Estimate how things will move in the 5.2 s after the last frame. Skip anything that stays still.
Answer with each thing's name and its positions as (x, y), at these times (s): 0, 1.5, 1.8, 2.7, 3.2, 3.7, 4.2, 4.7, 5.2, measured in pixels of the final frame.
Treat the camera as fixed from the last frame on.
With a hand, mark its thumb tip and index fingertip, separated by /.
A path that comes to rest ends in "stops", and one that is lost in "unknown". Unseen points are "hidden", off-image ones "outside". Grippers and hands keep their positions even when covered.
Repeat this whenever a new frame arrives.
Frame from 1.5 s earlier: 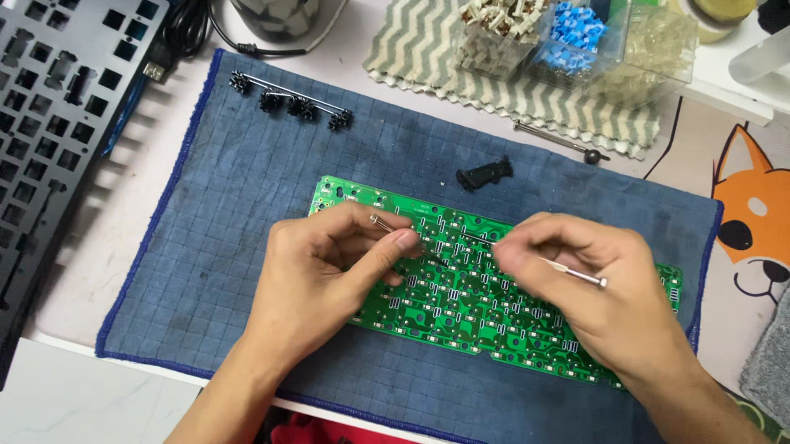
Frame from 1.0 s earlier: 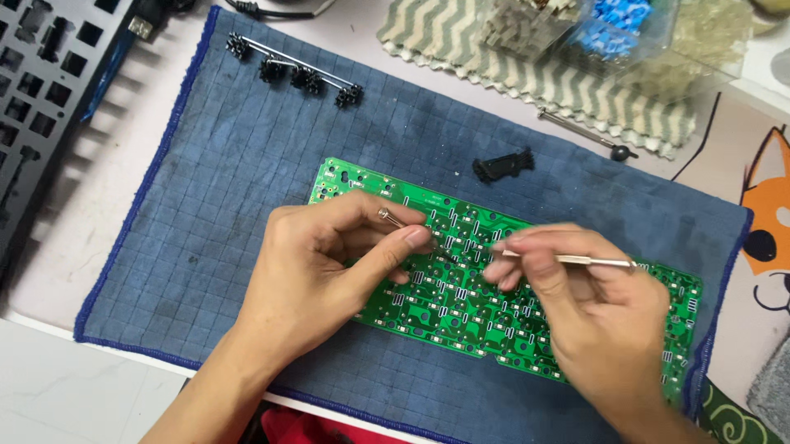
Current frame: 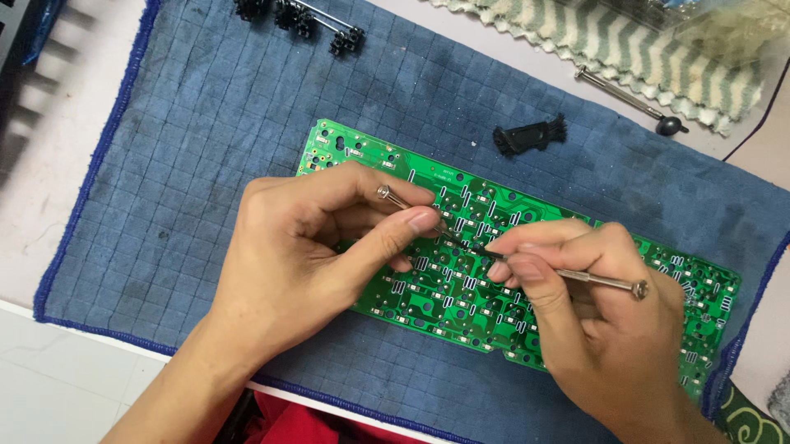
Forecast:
short silver precision screwdriver: (426, 220) (425, 217) (424, 219) (431, 218) (428, 216) (430, 215) (432, 213) (439, 213) (416, 194)
long silver screwdriver with black tip: (559, 273) (556, 283) (555, 282) (567, 280) (567, 283) (566, 284) (733, 226) (777, 270) (742, 265)
left hand: (429, 221)/(424, 219) (430, 219)/(424, 212) (432, 218)/(425, 211) (434, 219)/(424, 215) (434, 217)/(428, 207) (433, 216)/(428, 205) (437, 216)/(436, 205) (435, 215)/(437, 205) (415, 194)/(416, 188)
right hand: (525, 259)/(540, 272) (517, 261)/(530, 277) (518, 261)/(527, 275) (533, 264)/(542, 275) (529, 262)/(539, 273) (527, 264)/(543, 271) (729, 204)/(732, 221) (770, 248)/(764, 271) (714, 249)/(731, 280)

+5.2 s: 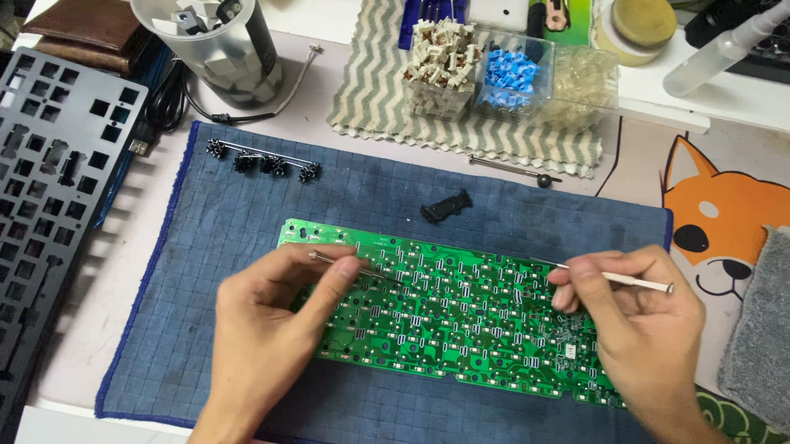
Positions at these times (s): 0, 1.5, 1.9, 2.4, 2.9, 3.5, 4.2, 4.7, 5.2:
short silver precision screwdriver: (358, 269) (380, 274) stops
long silver screwdriver with black tip: (602, 274) (474, 325) (483, 337) (479, 334) (478, 334) (479, 334) (487, 340) stops
left hand: (356, 269)/(359, 265) (383, 276)/(381, 264) stops
right hand: (582, 267)/(600, 286) (437, 307)/(475, 317) (450, 316)/(476, 333) (446, 310)/(472, 329) (448, 317)/(471, 326) (446, 305)/(477, 321) (450, 308)/(482, 326) (448, 310)/(485, 329) (449, 310)/(483, 334)

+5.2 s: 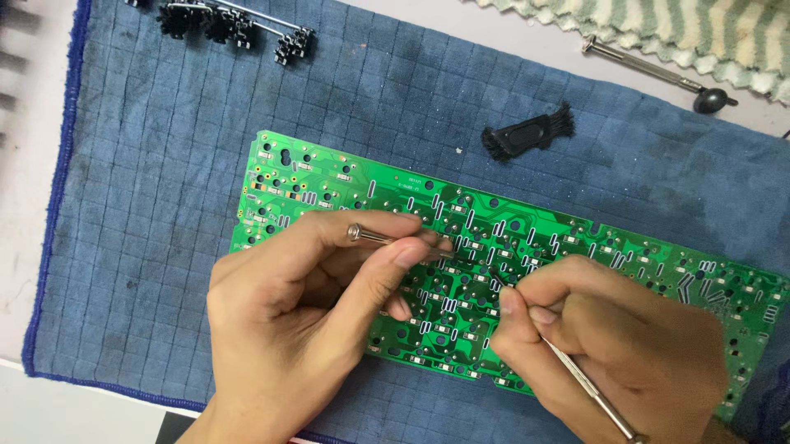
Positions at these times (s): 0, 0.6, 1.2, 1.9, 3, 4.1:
long silver screwdriver with black tip: (563, 356) (564, 354) (570, 352) (568, 354) (567, 357) (604, 353)
right hand: (508, 294)/(561, 347) (507, 303)/(546, 342) (516, 306)/(541, 338) (516, 304)/(546, 337) (519, 302)/(567, 341) (542, 297)/(548, 313)

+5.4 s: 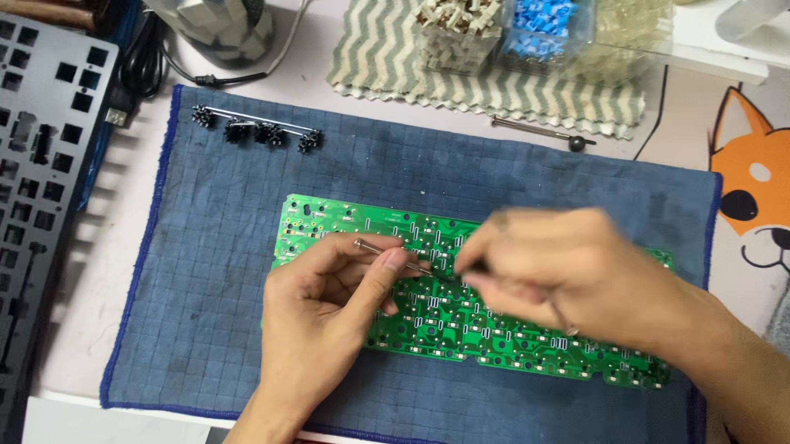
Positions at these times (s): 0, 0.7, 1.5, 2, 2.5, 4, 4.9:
long silver screwdriver with black tip: (533, 274) (523, 244) (556, 289) (528, 311) (506, 316) (497, 317) (536, 316)
small black double-ended brush: (475, 269) (477, 234) (474, 175) stops
right hand: (471, 268)/(543, 283) (468, 260)/(522, 286) (527, 251)/(525, 241) (483, 300)/(511, 310) (477, 284)/(507, 307) (462, 290)/(499, 308) (487, 293)/(516, 327)

